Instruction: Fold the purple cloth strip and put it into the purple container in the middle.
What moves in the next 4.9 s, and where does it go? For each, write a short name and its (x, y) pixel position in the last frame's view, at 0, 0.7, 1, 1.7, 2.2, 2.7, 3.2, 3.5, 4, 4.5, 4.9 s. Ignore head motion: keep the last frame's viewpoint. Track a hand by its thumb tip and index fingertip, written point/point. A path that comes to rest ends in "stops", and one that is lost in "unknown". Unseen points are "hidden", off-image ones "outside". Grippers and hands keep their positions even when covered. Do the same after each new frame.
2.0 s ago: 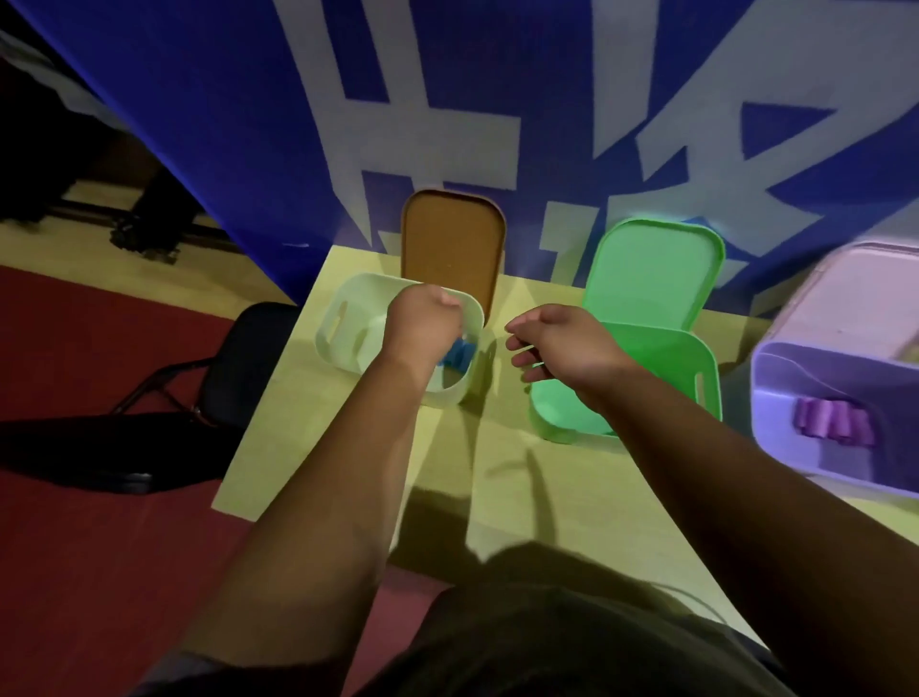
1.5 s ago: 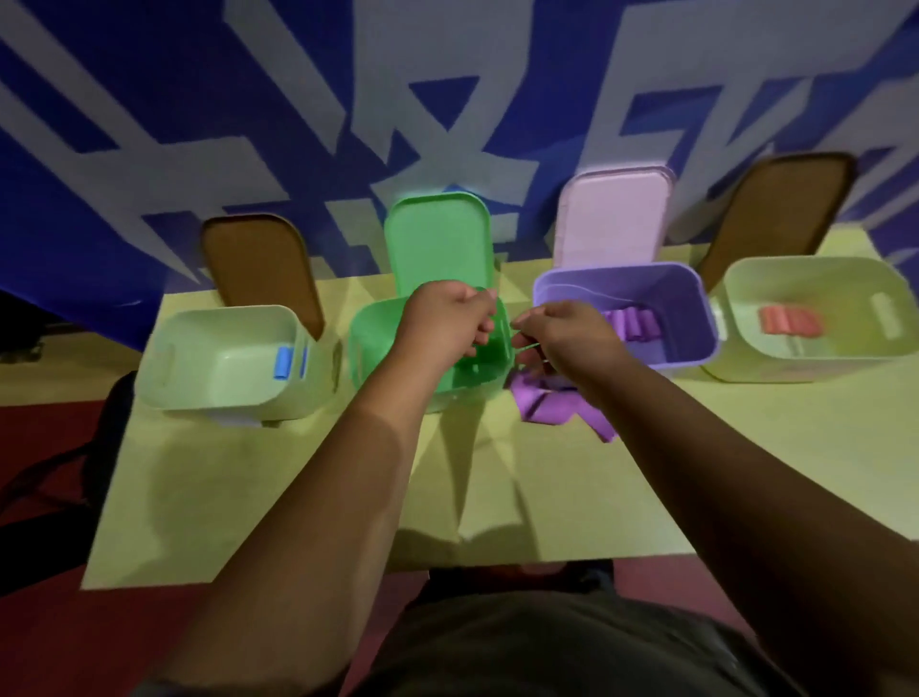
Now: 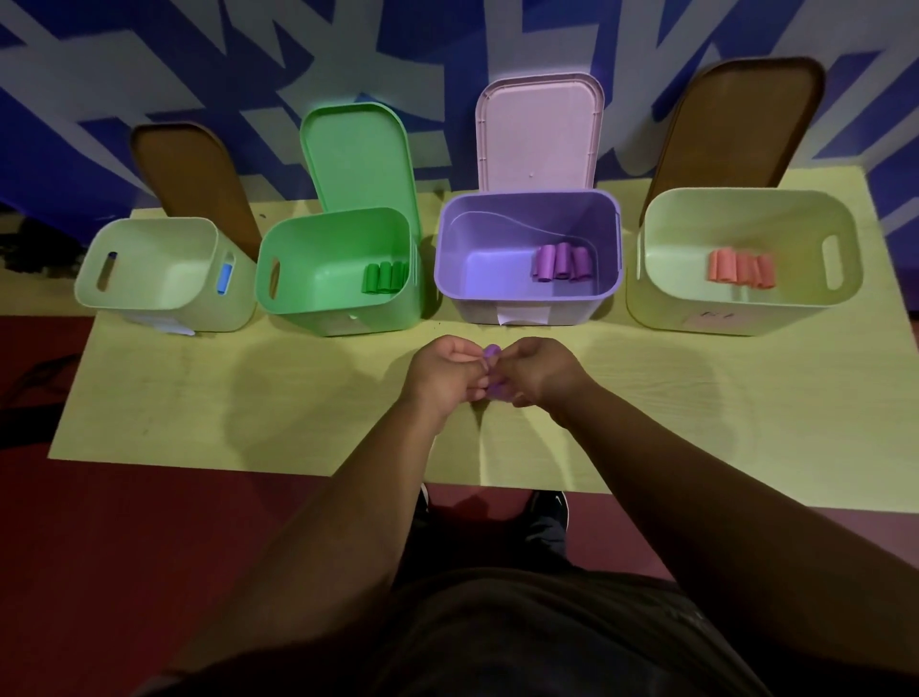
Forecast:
purple cloth strip: (494, 374) (427, 344) (403, 346) (386, 320) (378, 289) (422, 335) (459, 375) (509, 387) (510, 360) (484, 354) (440, 223)
left hand: (489, 365)/(481, 360) (433, 320)/(423, 312) (407, 312)/(399, 303) (331, 305)/(345, 289) (217, 276)/(233, 270) (377, 356)/(394, 352) (424, 327)/(443, 331) (452, 271)/(493, 329) (503, 311)/(508, 355) (453, 279)/(462, 273) (437, 195)/(471, 177)
right hand: (492, 376)/(495, 372) (448, 338)/(445, 338) (427, 325)/(421, 319) (453, 293)/(439, 315) (517, 269)/(528, 249) (459, 237)/(443, 259) (433, 268)/(427, 287) (431, 265)/(429, 282) (476, 244)/(459, 261) (485, 292)/(490, 302) (491, 159)/(471, 177)

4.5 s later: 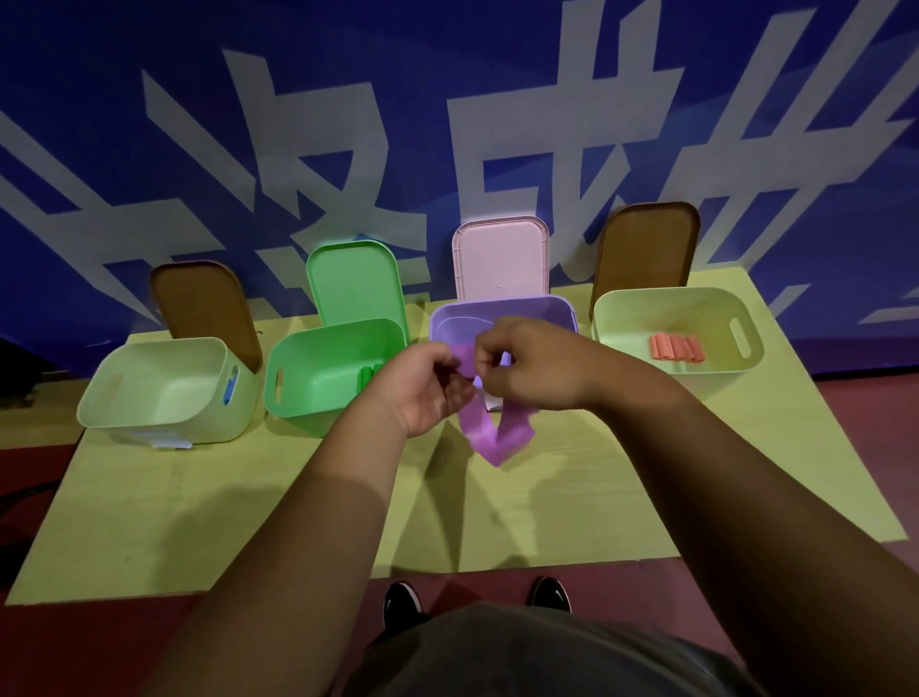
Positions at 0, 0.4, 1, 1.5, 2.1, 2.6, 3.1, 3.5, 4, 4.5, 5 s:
purple cloth strip: (491, 427) (454, 328) (462, 302) (452, 258) (458, 271) (484, 183) outside outside outside outside outside
left hand: (453, 371)/(461, 365) (445, 308)/(470, 294) (431, 286)/(442, 287) (432, 230)/(436, 187) (435, 222)/(441, 213) (461, 96)/(457, 88) outside outside outside outside outside
right hand: (488, 376)/(493, 384) (485, 282)/(470, 294) (465, 245)/(450, 238) (481, 241)/(467, 248) (477, 209)/(467, 216) (494, 84)/(507, 91) outside outside outside outside outside

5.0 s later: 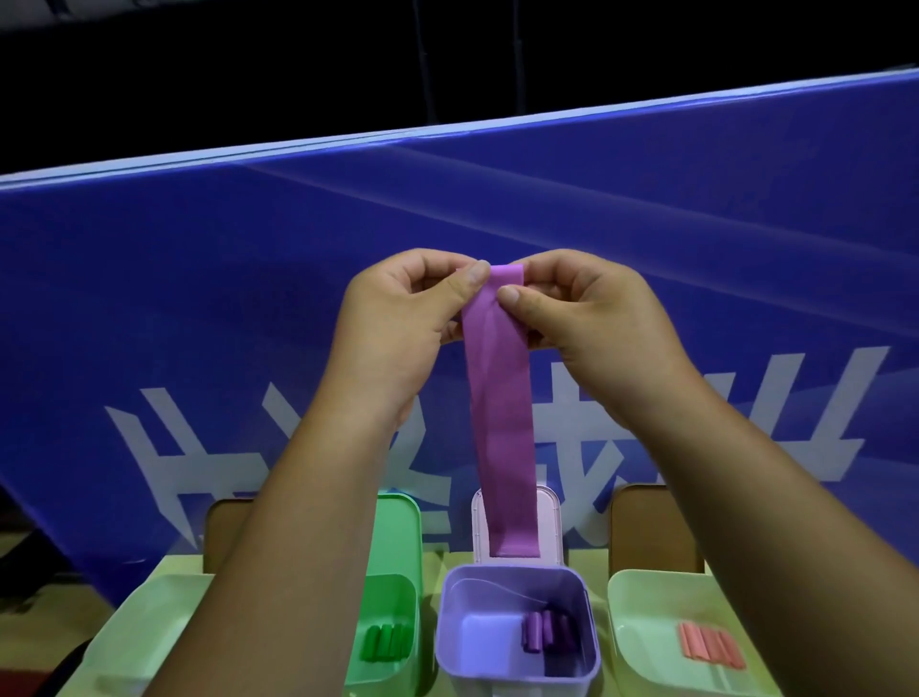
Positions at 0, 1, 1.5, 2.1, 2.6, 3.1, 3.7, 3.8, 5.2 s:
purple cloth strip: (503, 402) (508, 387) (517, 386) (535, 383) (540, 400) (542, 407) (523, 407) (525, 405) (512, 415)
left hand: (476, 271)/(479, 274) (484, 274)/(493, 276) (493, 273)/(500, 277) (515, 278)/(516, 282) (521, 290)/(523, 285) (514, 310)/(518, 295) (510, 328)/(510, 295) (509, 327)/(509, 292) (497, 339)/(493, 310)
right hand: (513, 293)/(504, 284) (519, 294)/(513, 286) (525, 292)/(519, 288) (537, 295)/(531, 294) (544, 303)/(530, 310) (548, 297)/(531, 314) (528, 315)/(519, 311) (527, 313)/(519, 312) (523, 330)/(515, 325)

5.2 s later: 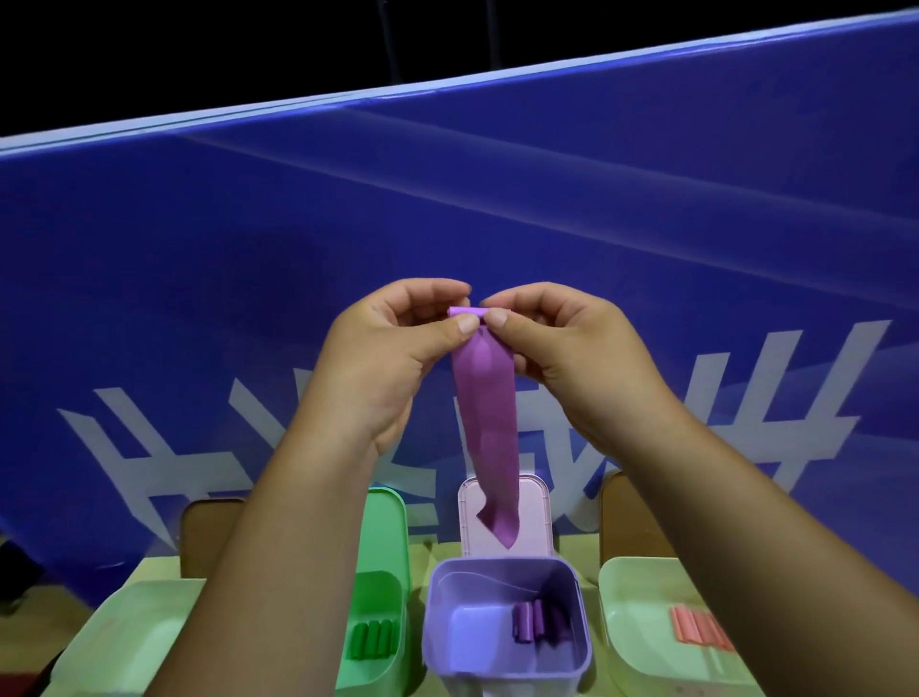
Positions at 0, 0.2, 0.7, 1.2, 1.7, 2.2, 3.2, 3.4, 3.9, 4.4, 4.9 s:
purple cloth strip: (488, 414) (496, 408) (483, 418) (491, 431) (485, 421) (483, 425) (489, 441) (485, 440) (489, 444) (489, 437) (480, 438)
left hand: (470, 328)/(464, 295) (465, 326)/(458, 303) (460, 329)/(458, 311) (463, 336)/(459, 318) (478, 353)/(463, 324) (470, 351)/(465, 324) (476, 362)/(469, 332) (472, 360)/(467, 334) (468, 367)/(463, 338) (470, 369)/(467, 352) (464, 376)/(459, 347)
right hand: (497, 317)/(489, 312) (500, 314)/(494, 305) (498, 325)/(493, 309) (502, 327)/(492, 316) (501, 329)/(498, 317) (505, 342)/(498, 327) (499, 342)/(499, 344) (495, 349)/(499, 347) (501, 353)/(497, 357) (498, 359)/(499, 346) (495, 357)/(487, 354)

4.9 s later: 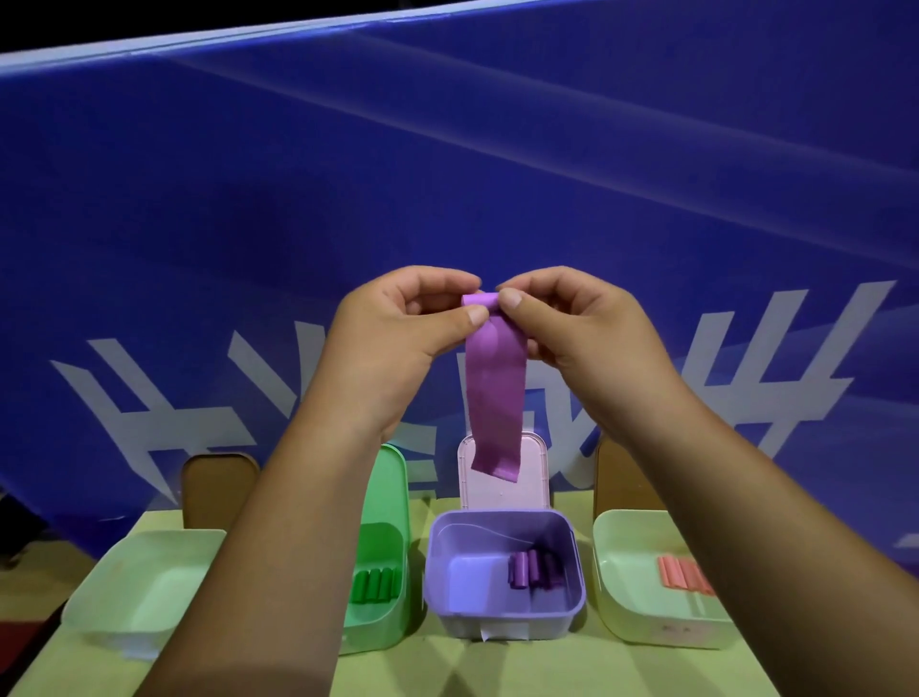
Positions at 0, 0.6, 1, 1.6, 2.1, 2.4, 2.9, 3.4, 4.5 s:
purple cloth strip: (494, 381) (483, 388) (504, 405) (519, 401) (494, 396) (435, 404) (332, 381) (273, 388) (262, 401)
left hand: (479, 318)/(474, 289) (472, 335)/(467, 306) (477, 333)/(473, 312) (500, 345)/(494, 311) (463, 346)/(460, 328) (412, 360)/(406, 327) (297, 336)/(291, 319) (238, 333)/(246, 323) (238, 360)/(235, 330)
right hand: (513, 297)/(504, 296) (503, 327)/(501, 306) (521, 328)/(511, 310) (544, 318)/(531, 309) (507, 337)/(500, 315) (450, 339)/(442, 325) (338, 316)/(340, 300) (282, 317)/(284, 305) (267, 337)/(271, 337)

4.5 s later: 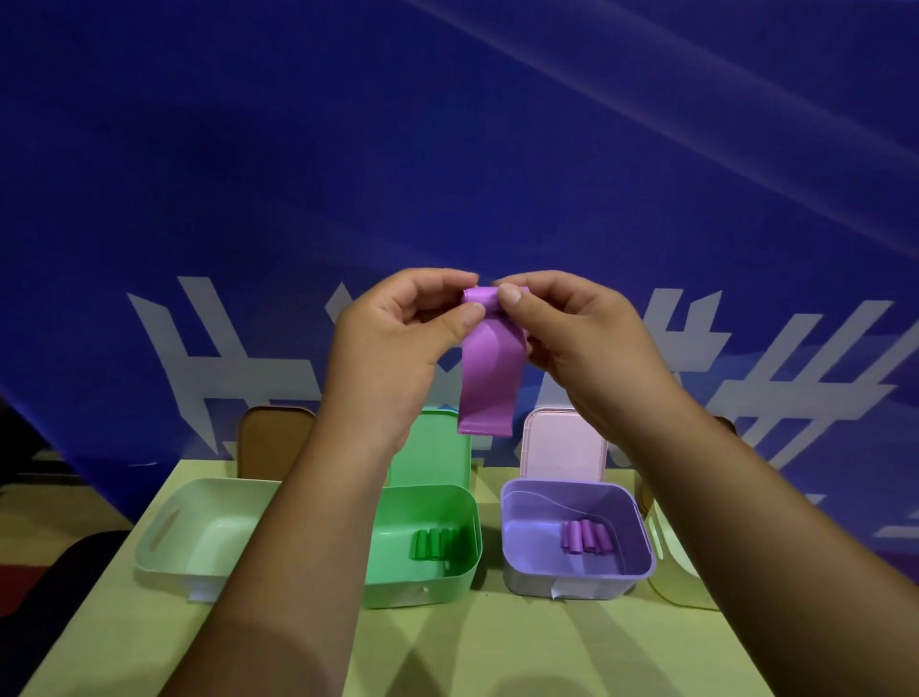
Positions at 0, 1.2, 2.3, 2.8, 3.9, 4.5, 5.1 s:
purple cloth strip: (491, 356) (527, 354) (572, 344) (610, 348) (578, 500) (561, 529) (564, 537)
left hand: (473, 314)/(468, 283) (509, 322)/(500, 300) (561, 329)/(561, 310) (590, 356)/(588, 349) (580, 503)/(563, 495) (553, 528)/(553, 527) (547, 524)/(554, 527)
right hand: (512, 293)/(499, 294) (543, 324)/(542, 299) (597, 321)/(581, 320) (611, 359)/(620, 344) (592, 519)/(590, 502) (603, 519)/(590, 526) (602, 518)/(595, 509)

